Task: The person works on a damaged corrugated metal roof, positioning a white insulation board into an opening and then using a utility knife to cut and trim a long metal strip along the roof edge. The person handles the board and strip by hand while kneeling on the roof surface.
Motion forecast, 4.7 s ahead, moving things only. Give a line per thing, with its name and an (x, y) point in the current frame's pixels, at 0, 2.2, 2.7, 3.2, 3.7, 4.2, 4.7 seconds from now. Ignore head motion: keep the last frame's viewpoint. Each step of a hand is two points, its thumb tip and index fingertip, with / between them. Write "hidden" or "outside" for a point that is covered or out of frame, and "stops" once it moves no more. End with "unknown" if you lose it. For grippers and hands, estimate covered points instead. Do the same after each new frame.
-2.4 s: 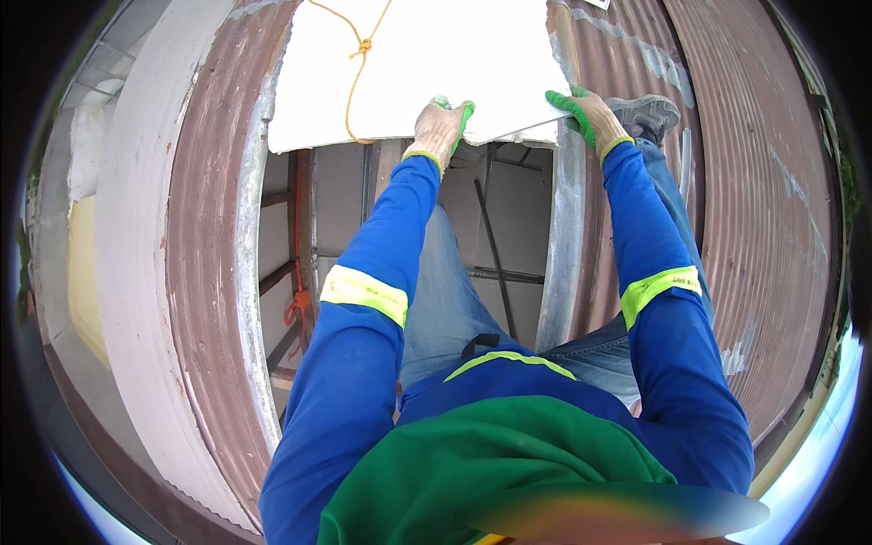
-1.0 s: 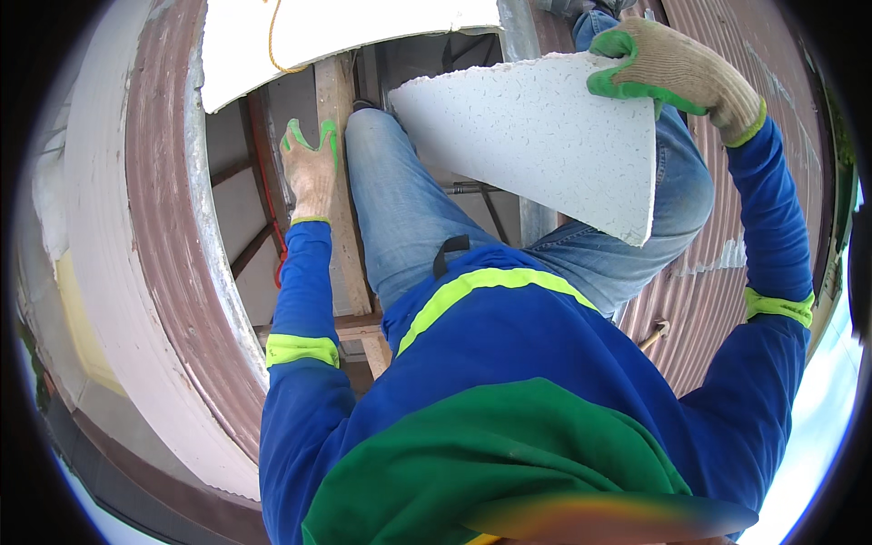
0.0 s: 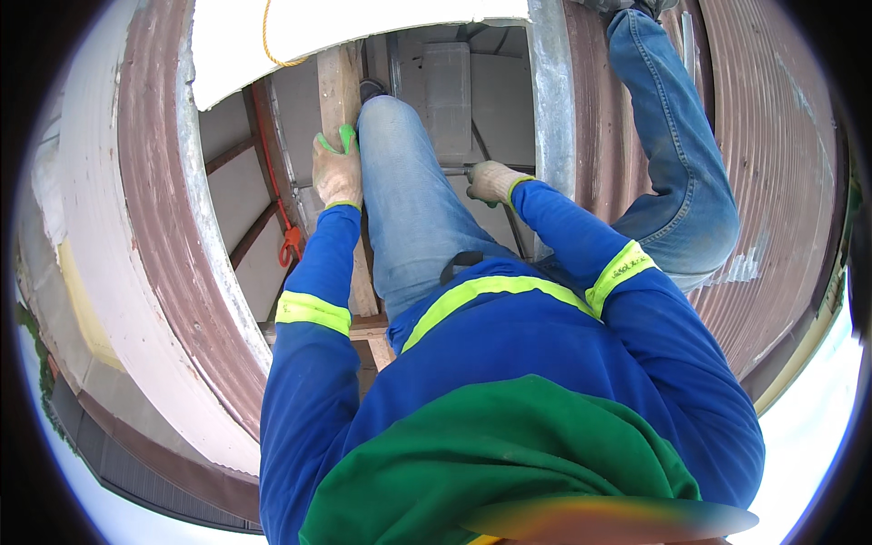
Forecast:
broken speckled white ceiling panel: hidden (697, 185) (558, 164) (431, 92) (475, 71) hidden hidden
large white insulation board: (341, 25) (341, 25) (341, 25) (341, 25) (341, 25) (341, 25) outside
left hand: (351, 129)/(321, 139) (560, 226)/(533, 167) (551, 170)/(521, 138) (505, 119)/(460, 104) (484, 84)/(475, 80) (491, 77)/(470, 80) (379, 13)/(390, 14)

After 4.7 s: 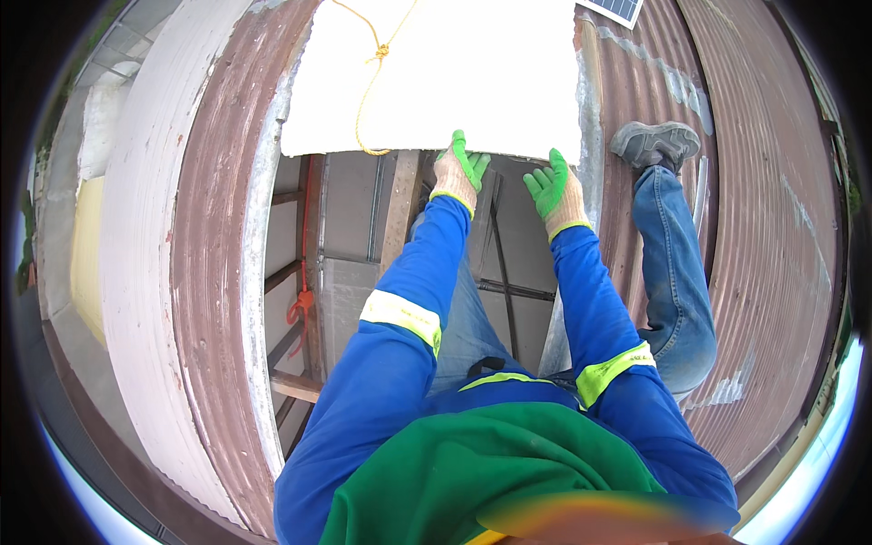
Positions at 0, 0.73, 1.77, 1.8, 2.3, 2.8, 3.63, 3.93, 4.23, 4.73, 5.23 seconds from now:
large white insulation board: (436, 75) (426, 48) (611, 74) (593, 93) (281, 262) (197, 337) (212, 342) (212, 350) (219, 349) (207, 401) (233, 428)
left hand: (457, 130)/(464, 132) (456, 67)/(458, 70) (626, 132)/(590, 32) (615, 101)/(591, 27) unknown
right hand: (558, 154)/(554, 156) (601, 85)/(586, 71) unknown

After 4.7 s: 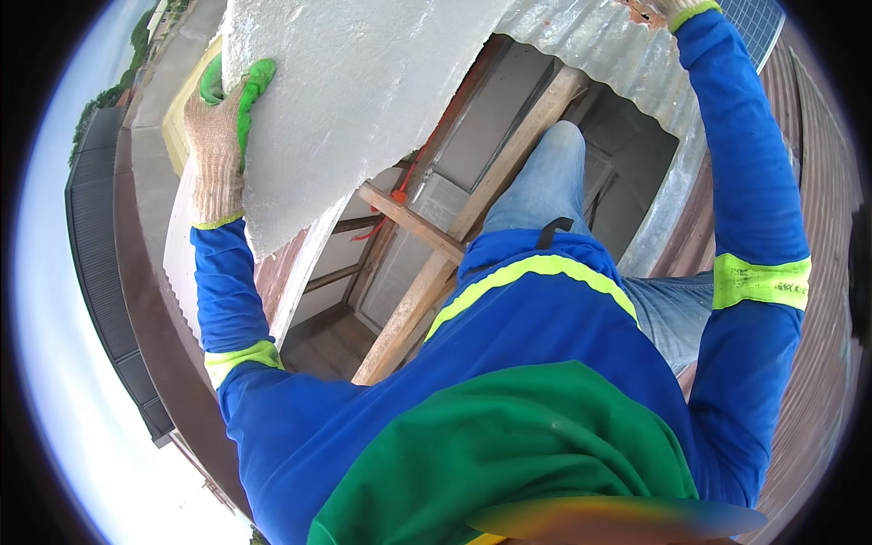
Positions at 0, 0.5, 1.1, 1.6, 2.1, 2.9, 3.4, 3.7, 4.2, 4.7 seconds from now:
large white insulation board: (347, 89) (346, 107) (300, 109) (368, 110) (357, 107) (332, 105) (375, 168) (358, 176) (402, 163) (434, 107)
left hand: (268, 69)/(248, 59) (321, 188)/(293, 170) (365, 203)/(328, 188) (388, 173)/(350, 153) (391, 172)/(346, 154) (423, 200)/(408, 184) (440, 230)/(426, 215) (382, 212)/(373, 194) outside (411, 51)/(430, 43)

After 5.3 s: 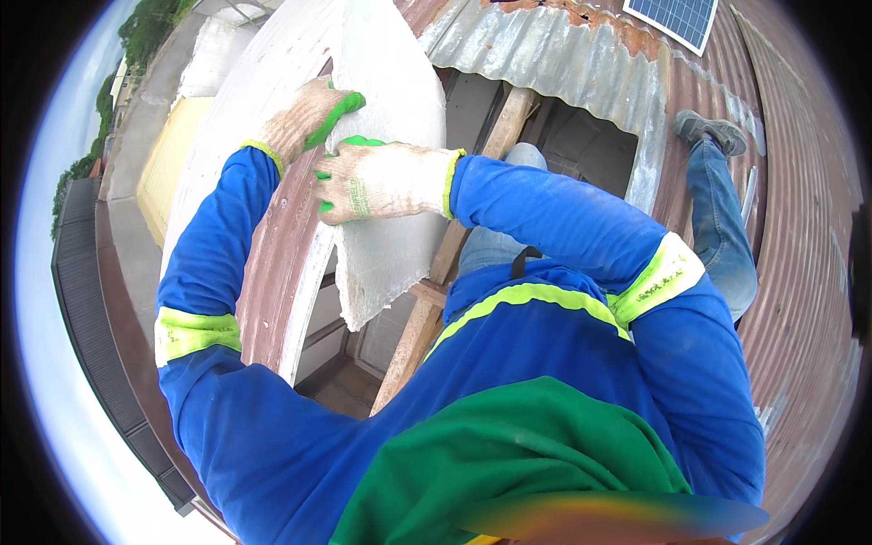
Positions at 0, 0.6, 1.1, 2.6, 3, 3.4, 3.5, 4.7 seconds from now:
large white insulation board: (388, 157) (395, 152) (392, 161) (430, 110) (438, 122) (437, 138) (437, 139) (471, 133)
left hand: (360, 104)/(349, 99) (372, 124)/(363, 122) (362, 133)/(352, 131) (426, 154)/(411, 147) (430, 171)/(418, 163) (428, 169)/(416, 165) (426, 169)/(415, 165) (454, 113)/(443, 113)
right hand: (350, 202)/(329, 208) (435, 247)/(394, 223) (540, 228)/(533, 189) (597, 209)/(598, 176) (603, 216)/(606, 185) (625, 226)/(629, 198) (633, 226)/(639, 199) (786, 325)/(790, 328)

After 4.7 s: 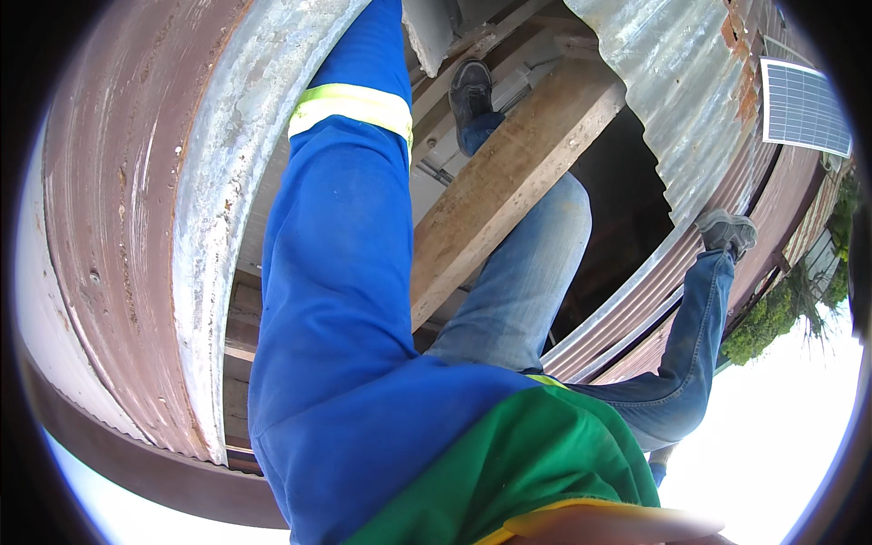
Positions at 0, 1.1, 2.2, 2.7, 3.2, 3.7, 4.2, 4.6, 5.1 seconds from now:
long metal strip: (698, 386) (698, 386) (698, 386) (605, 383) (707, 456) (643, 440) (608, 351) (534, 192) (522, 133)
left hand: outside (449, 42)/(441, 51) (422, 264)/(389, 223) (410, 247)/(388, 208) (642, 440)/(661, 411) (593, 259)/(593, 272) (607, 221)/(602, 204) (503, 95)/(502, 95) (499, 28)/(490, 28)
right hand: (664, 415)/(665, 409) (668, 402)/(670, 394) (659, 377)/(669, 374) (580, 353)/(590, 353) (646, 444)/(657, 435) (678, 479)/(698, 481) (606, 431)/(633, 416) (615, 340)/(616, 294) (548, 237)/(541, 202)

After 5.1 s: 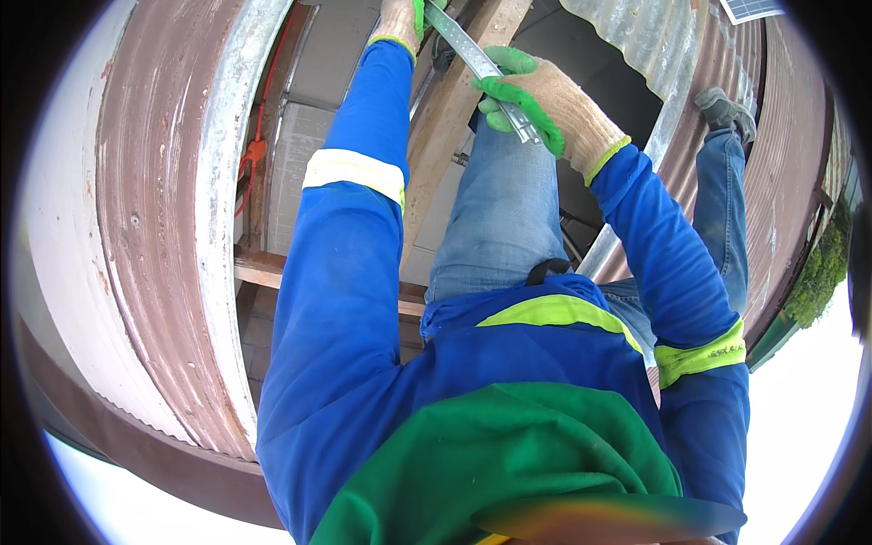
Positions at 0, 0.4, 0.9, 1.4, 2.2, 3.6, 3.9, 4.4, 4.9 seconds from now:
long metal strip: (456, 38) (425, 1) outside outside outside (399, 4) (412, 19) (462, 44) (434, 37)
left hand: outside (466, 162)/(420, 139) (468, 159)/(428, 130) (469, 158)/(431, 130) (468, 156)/(431, 130) (469, 151)/(430, 125) (470, 153)/(431, 125) (417, 68)/(408, 76) (425, 24)/(434, 32)
right hand: (482, 81)/(478, 69) outside/(433, 3) outside outside (467, 2)/outside (500, 5)/(481, 8) (464, 46)/(462, 37) (622, 119)/(592, 75) (473, 69)/(489, 56)

